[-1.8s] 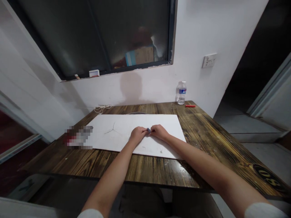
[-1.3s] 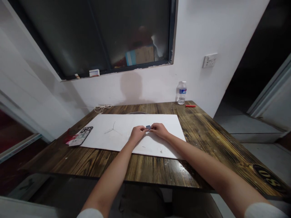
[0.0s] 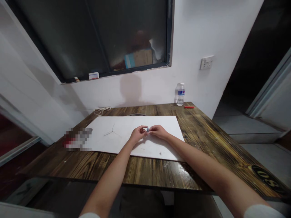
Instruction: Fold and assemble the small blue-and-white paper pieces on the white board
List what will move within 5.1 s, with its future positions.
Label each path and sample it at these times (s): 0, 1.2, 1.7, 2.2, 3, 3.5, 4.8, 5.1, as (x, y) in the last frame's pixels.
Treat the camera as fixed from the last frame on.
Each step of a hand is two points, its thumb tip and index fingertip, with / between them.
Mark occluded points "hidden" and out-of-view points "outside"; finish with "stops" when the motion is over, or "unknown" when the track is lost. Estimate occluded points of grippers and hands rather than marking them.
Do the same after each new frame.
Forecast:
left hand: (149, 134)/(148, 128) (149, 132)/(147, 130) (149, 132)/(146, 130) (149, 132)/(146, 130) (149, 134)/(147, 131) (147, 135)/(146, 132) (147, 134)/(144, 134) (146, 136)/(146, 134)

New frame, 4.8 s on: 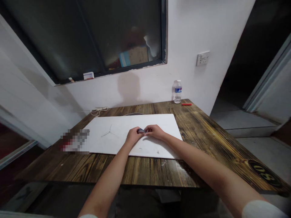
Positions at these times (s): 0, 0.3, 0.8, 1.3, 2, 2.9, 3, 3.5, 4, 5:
stack of small blue-and-white paper pieces: (142, 131) (142, 132) (144, 128) (148, 130) (148, 129) (144, 132) (142, 133) (143, 133) (144, 133) (149, 135)
left hand: (145, 134)/(142, 133) (144, 135)/(144, 134) (145, 132)/(144, 131) (141, 130)/(141, 128) (145, 131)/(147, 130) (139, 128)/(141, 128) (139, 127)/(141, 128) (147, 133)/(150, 130) (140, 132)/(139, 127) (146, 137)/(147, 133)
right hand: (144, 135)/(144, 133) (144, 134)/(144, 134) (147, 127)/(146, 128) (149, 125)/(147, 125) (151, 128)/(152, 123) (143, 140)/(138, 140) (143, 145)/(137, 143) (146, 132)/(148, 124) (150, 130)/(149, 125) (147, 126)/(148, 131)

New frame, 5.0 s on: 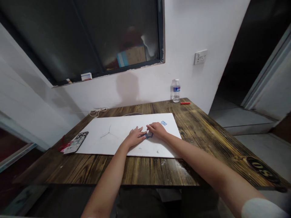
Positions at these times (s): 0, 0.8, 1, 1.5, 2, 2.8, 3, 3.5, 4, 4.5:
stack of small blue-and-white paper pieces: (148, 135) (146, 136) (145, 136) (143, 136) (140, 136) (139, 133) (139, 135) hidden hidden hidden
small blue-and-white paper piece: hidden (150, 128) (153, 126) (155, 124) stops
left hand: (145, 137)/(147, 133) (146, 137)/(146, 132) (140, 132)/(141, 128) (143, 133)/(144, 133) (141, 130)/(141, 125) (142, 135)/(144, 133) (143, 139)/(142, 133) (138, 132)/(141, 132) (143, 137)/(142, 134) (139, 143)/(137, 129)
right hand: (146, 126)/(147, 131) (148, 130)/(147, 127) (150, 128)/(148, 126) (145, 136)/(144, 138) (144, 138)/(142, 140) (146, 136)/(141, 135) (146, 133)/(143, 132) (146, 132)/(143, 133) (145, 132)/(144, 132) (144, 137)/(145, 126)

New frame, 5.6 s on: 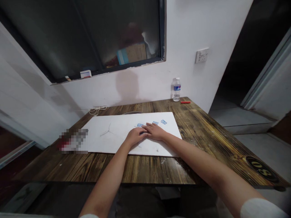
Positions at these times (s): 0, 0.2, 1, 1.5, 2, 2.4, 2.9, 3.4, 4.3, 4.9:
left hand: (146, 133)/(148, 132) (142, 130)/(142, 125) (142, 131)/(141, 126) (142, 131)/(139, 125) (142, 129)/(140, 125) (141, 131)/(140, 126) (140, 130)/(137, 125) (141, 130)/(139, 126) (138, 127)/(137, 122) (137, 126)/(138, 124)
right hand: (143, 135)/(141, 127) (143, 136)/(142, 127) (145, 131)/(146, 124) (145, 131)/(146, 124) (144, 134)/(142, 126) (144, 135)/(142, 128) (147, 128)/(148, 123) (147, 129)/(146, 124) (159, 118)/(158, 118) (165, 130)/(161, 123)

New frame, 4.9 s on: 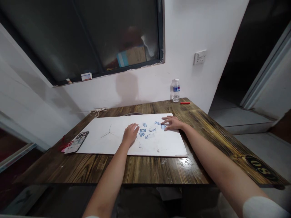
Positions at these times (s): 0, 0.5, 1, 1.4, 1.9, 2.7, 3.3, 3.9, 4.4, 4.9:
left hand: (138, 126)/(139, 125) (139, 127)/(140, 125) (151, 140)/(154, 133) (152, 138)/(155, 134) (153, 141)/(157, 135) (152, 143)/(156, 135) (152, 142)/(154, 134) (152, 140)/(153, 133) (143, 133)/(143, 129) (139, 133)/(143, 134)
right hand: (165, 130)/(161, 124) (162, 124)/(162, 122) (161, 126)/(160, 121) (161, 124)/(160, 121) (163, 122)/(161, 120) (156, 127)/(156, 128) (155, 128)/(152, 127) stops

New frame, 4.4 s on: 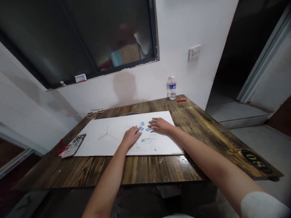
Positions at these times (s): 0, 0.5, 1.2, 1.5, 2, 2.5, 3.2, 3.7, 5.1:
left hand: (141, 133)/(141, 129) (136, 133)/(140, 134) (143, 136)/(147, 135) (146, 140)/(151, 142) (149, 149)/(152, 139) (151, 145)/(155, 137) (150, 149)/(154, 137) (149, 140)/(151, 131) (133, 129)/(132, 128)
right hand: (151, 128)/(148, 127) (151, 129)/(148, 126) (152, 130)/(149, 129) (152, 128)/(148, 127) (151, 131)/(148, 121) (151, 124)/(150, 119) (158, 113)/(153, 114) (163, 110)/(158, 118) (159, 117)/(158, 121)

